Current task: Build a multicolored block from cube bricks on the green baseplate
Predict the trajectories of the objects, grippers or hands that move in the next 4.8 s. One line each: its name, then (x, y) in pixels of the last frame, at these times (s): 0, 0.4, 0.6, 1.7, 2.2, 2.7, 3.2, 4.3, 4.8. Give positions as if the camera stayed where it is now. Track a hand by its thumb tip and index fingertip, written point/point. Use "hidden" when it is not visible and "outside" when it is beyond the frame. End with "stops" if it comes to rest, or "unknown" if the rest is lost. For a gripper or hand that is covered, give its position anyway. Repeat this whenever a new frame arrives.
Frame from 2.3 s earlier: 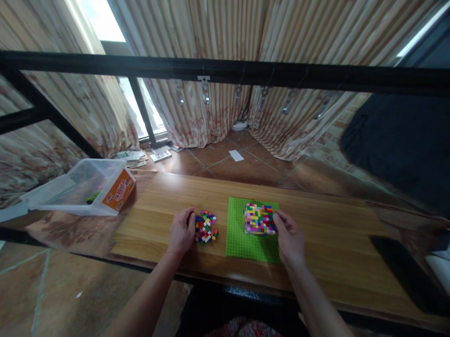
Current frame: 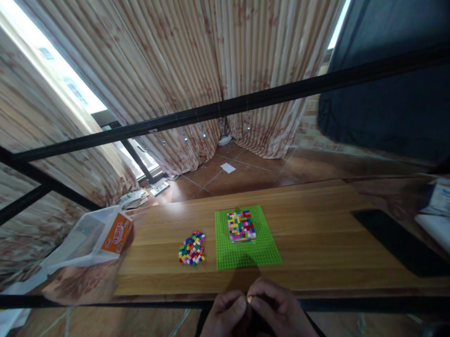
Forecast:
orange cube brick: (250, 300) (257, 225) (252, 224) (252, 220) hidden hidden hidden hidden hidden
green cube brick: hidden hidden hidden hidden hidden (262, 284) (277, 253) (254, 240) (247, 242)
left hand: (246, 296)/(245, 321) (230, 271)/(230, 287) (224, 270)/(224, 284) (223, 275)/(227, 285) (232, 277)/(239, 291) (244, 278)/(248, 279) (247, 264)/(230, 234) (247, 280)/(231, 247) (248, 281)/(230, 248)
right hand: (251, 298)/(251, 309) (260, 225)/(258, 227) (253, 223)/(252, 226) (250, 220)/(253, 222) (244, 267)/(240, 262) (264, 288)/(260, 282) (279, 257)/(276, 248) (254, 241)/(254, 243) (249, 241)/(255, 241)

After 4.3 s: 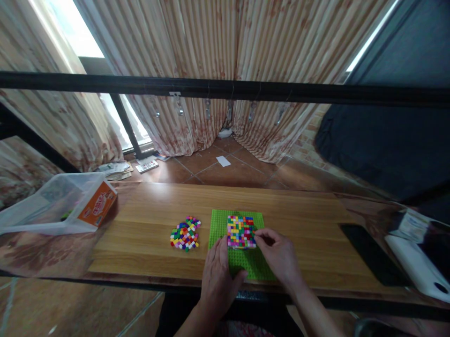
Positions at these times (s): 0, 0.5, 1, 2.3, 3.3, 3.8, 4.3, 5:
left hand: (237, 272)/(228, 238) (238, 272)/(227, 238) (238, 273)/(227, 239) (239, 273)/(227, 239) (182, 261)/(185, 253) (196, 243)/(200, 240) (231, 239)/(234, 242) (249, 235)/(250, 235)
right hand: (254, 236)/(252, 237) (250, 234)/(253, 235) (253, 235)/(255, 234) (253, 232)/(253, 232) (273, 252)/(271, 248) (270, 253)/(266, 249) stops

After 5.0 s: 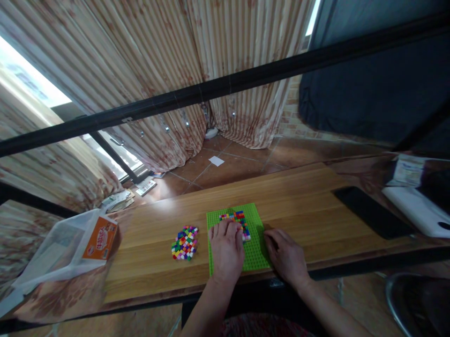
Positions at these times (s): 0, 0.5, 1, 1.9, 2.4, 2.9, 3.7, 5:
left hand: (240, 230)/(242, 229) (242, 229)/(244, 229) (242, 229)/(245, 230) (244, 237)/(248, 230) (193, 248)/(195, 243) (195, 241)/(199, 239) (204, 241)/(208, 248) (224, 273)/(225, 277)
right hand: (267, 238)/(263, 237) (268, 238)/(263, 237) (268, 238)/(263, 237) (267, 240)/(264, 239) (267, 241)/(265, 239) (267, 241)/(265, 238) (267, 240)/(263, 238) (242, 260)/(242, 261)

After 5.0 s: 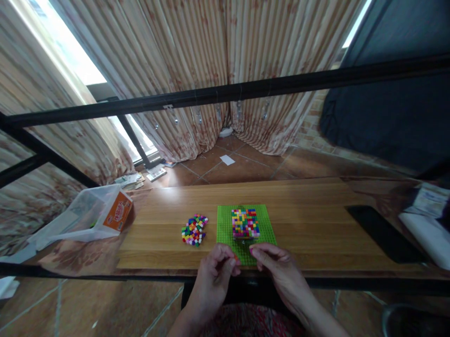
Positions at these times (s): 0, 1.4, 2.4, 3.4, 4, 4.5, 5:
pink cube brick: (252, 251) (256, 220) hidden hidden hidden hidden hidden
red cube brick: (234, 271) hidden (217, 255) hidden hidden hidden hidden
dark green cube brick: hidden hidden hidden hidden hidden (198, 220) (248, 225)
left hand: (235, 259)/(234, 263) (215, 252)/(216, 256) (219, 255)/(219, 255) (196, 259)/(198, 251) (181, 234)/(184, 224) (193, 224)/(196, 213) (195, 223)/(198, 215)
right hand: (254, 250)/(252, 252) (256, 223)/(256, 221) (261, 223)/(258, 218) (214, 247)/(210, 249) (204, 218)/(202, 218) (200, 220)/(198, 223) (252, 228)/(249, 228)

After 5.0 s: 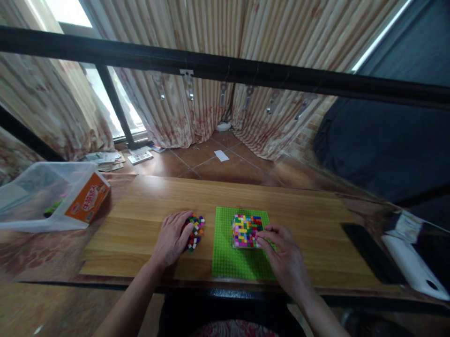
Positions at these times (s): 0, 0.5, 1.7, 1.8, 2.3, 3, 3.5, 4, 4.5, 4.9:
orange cube brick: (201, 232) (201, 232) (201, 232) (201, 232) (201, 231) (228, 232) (251, 232) hidden hidden hidden
right hand: (260, 239)/(255, 238) (256, 234)/(254, 235) (273, 245)/(270, 242) (262, 251)/(257, 246) (205, 234)/(199, 232) (223, 255)/(216, 256) (255, 236)/(249, 234) (254, 235)/(254, 230) stops

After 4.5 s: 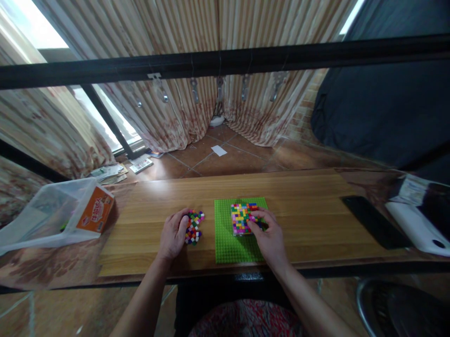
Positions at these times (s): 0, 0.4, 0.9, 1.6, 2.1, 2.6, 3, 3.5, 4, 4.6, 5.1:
yellow cube brick: hidden hidden hidden hidden hidden hidden hidden (201, 229) (239, 220) hidden hidden
right hand: (251, 221)/(250, 216) (252, 220)/(250, 217) (252, 220)/(249, 218) (251, 216)/(250, 214) (252, 217)/(250, 213) (211, 232)/(203, 230) (203, 222)/(199, 223) (205, 228)/(201, 232) (243, 226)/(237, 227) (247, 221)/(238, 211) (250, 216)/(249, 207)

